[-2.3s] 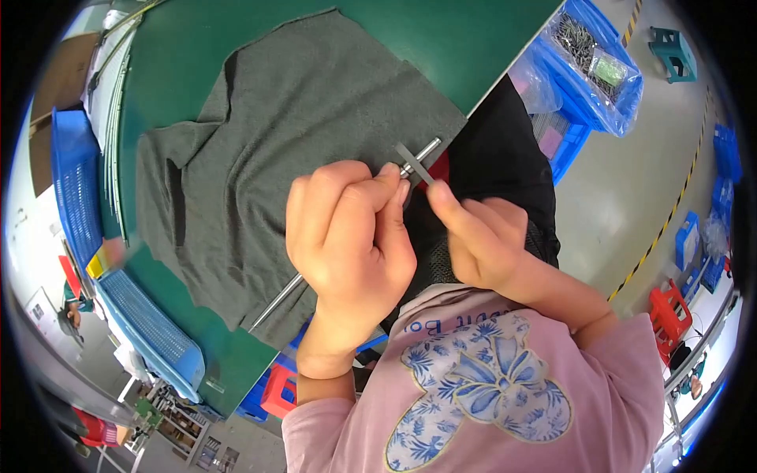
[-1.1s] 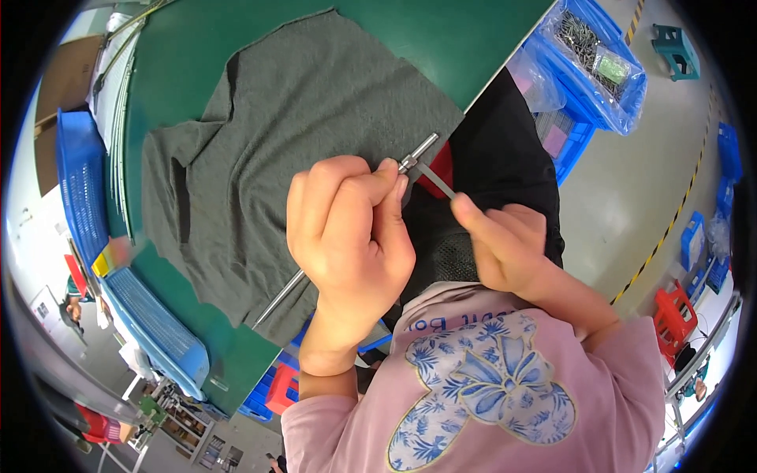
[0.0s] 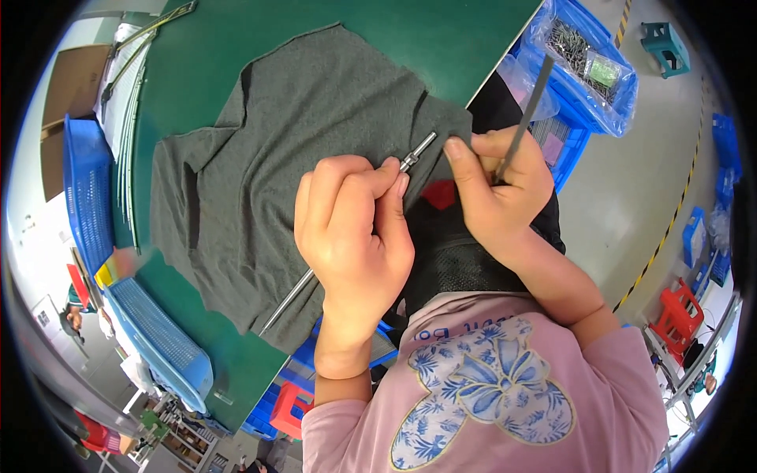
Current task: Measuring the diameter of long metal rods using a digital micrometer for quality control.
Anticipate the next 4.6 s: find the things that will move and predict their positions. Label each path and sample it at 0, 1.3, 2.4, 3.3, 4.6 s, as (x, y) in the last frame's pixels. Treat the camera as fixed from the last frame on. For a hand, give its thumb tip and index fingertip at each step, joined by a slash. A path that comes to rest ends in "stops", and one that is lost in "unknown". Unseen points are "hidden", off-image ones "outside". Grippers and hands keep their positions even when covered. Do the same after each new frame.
thin flat metal file: (520, 130) (453, 98) (453, 108) (427, 170) (419, 170)
right hand: (451, 140)/(475, 153) (436, 150)/(437, 137) (471, 147)/(456, 110) (461, 203)/(441, 178) (468, 211)/(437, 177)

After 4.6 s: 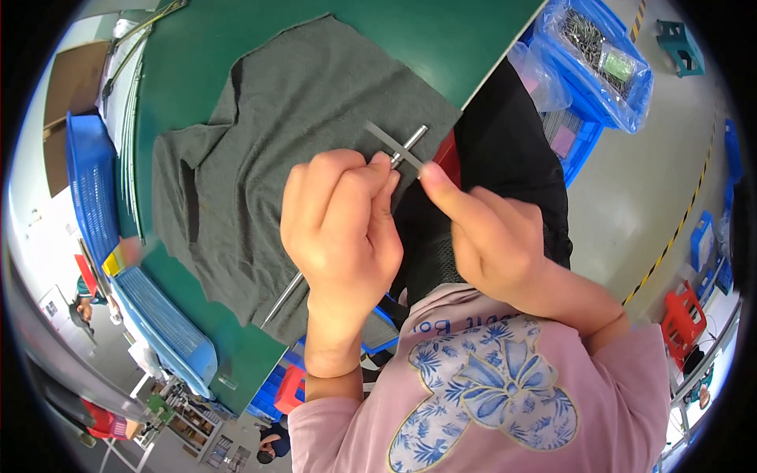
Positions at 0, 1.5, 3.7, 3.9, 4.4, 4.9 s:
thin flat metal file: (418, 164) (441, 176) (459, 192) (424, 156) (413, 144) (451, 184)
right hand: (469, 208)/(435, 174) (486, 222)/(456, 183) (507, 239)/(457, 186) (487, 231)/(439, 177) (489, 226)/(437, 171) (501, 236)/(454, 182)

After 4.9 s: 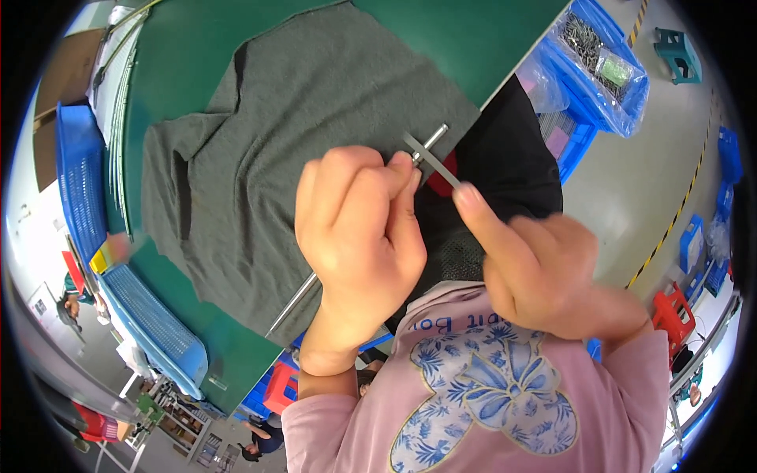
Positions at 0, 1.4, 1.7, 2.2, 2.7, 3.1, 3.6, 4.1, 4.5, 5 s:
long steel rod: (357, 225) (356, 228) (359, 235) (359, 235) (301, 257) (246, 252) (210, 228) (174, 256) (189, 216) (150, 208)
thin flat metal file: (455, 182) hidden (406, 13) stops
dark grey cloth: (300, 145) (300, 145) (300, 145) (294, 169) (247, 198) (215, 211) (260, 227) (225, 212) (237, 203) (237, 203)
left hand: (405, 174)/(402, 175) (404, 178)/(402, 180) (409, 182)/(409, 181) (412, 179)/(411, 170) (381, 193)/(369, 185) (271, 195)/(268, 190) (245, 203)/(237, 208) (198, 206)/(225, 191) (227, 162)/(240, 152) (163, 164)/(176, 146)
right hand: (508, 237)/(467, 181) (504, 87)/(485, 15) (507, 147)/(514, 102) (456, 151)/(466, 138) (413, 169)/(411, 150) (320, 98)/(241, 79) (260, 124)/(275, 82) (287, 93)/(288, 83) outside outside

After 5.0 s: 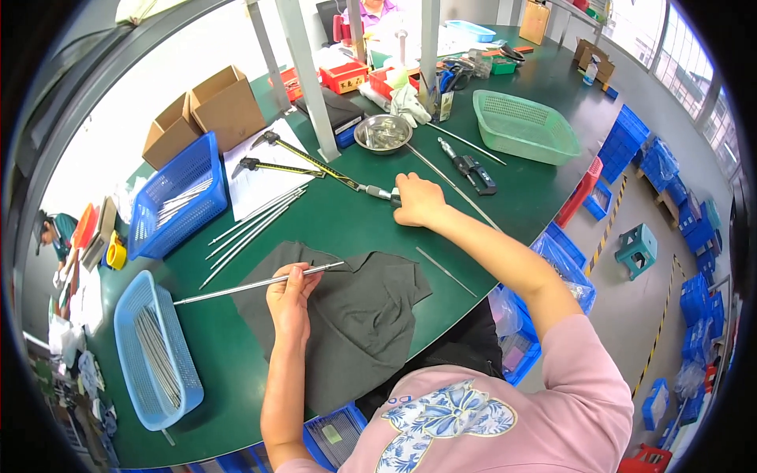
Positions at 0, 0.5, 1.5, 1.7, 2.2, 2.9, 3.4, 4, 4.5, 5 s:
long steel rod: (263, 283) (257, 298) (285, 312) stops
digital micrometer: (395, 196) (363, 205) (361, 267) stops
left hand: (294, 269)/(304, 266) (277, 292)/(294, 289) (308, 312)/(322, 309) (310, 311)/(324, 311) unknown
right hand: (399, 210)/(406, 190) (374, 183)/(342, 198) (370, 218)/(343, 272) (370, 219)/(342, 273) (371, 219)/(338, 275) (365, 220)/(335, 273) (363, 243)/(326, 269) (368, 223)/(337, 268) (364, 223)/(331, 276) (363, 226)/(337, 274)

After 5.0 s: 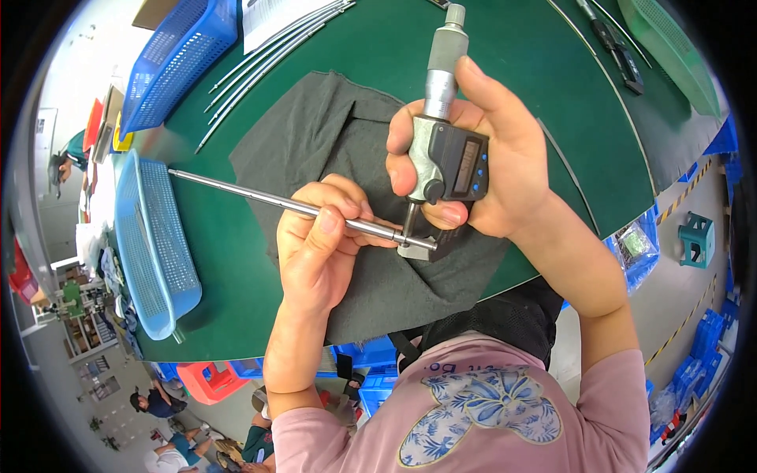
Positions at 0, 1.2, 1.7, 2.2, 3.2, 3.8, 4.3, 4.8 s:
long steel rod: (300, 207) (305, 211) (255, 215) (343, 232) (284, 192) (292, 202) stops
digital micrometer: (444, 149) (440, 151) (446, 124) (451, 89) (458, 119) (452, 131) (448, 137) hidden
left hand: (325, 214)/(349, 209) (318, 219)/(344, 212) (279, 250)/(307, 234) (290, 365)/(339, 360) (327, 191)/(333, 177) (353, 212)/(347, 191) (358, 216)/(348, 194) (362, 216)/(349, 196)
right hand: (465, 61)/(398, 145) (458, 61)/(397, 147) (446, 71)/(397, 110) (419, 83)/(410, 68) (484, 37)/(413, 101) (475, 48)/(402, 125) (474, 53)/(400, 129) unknown

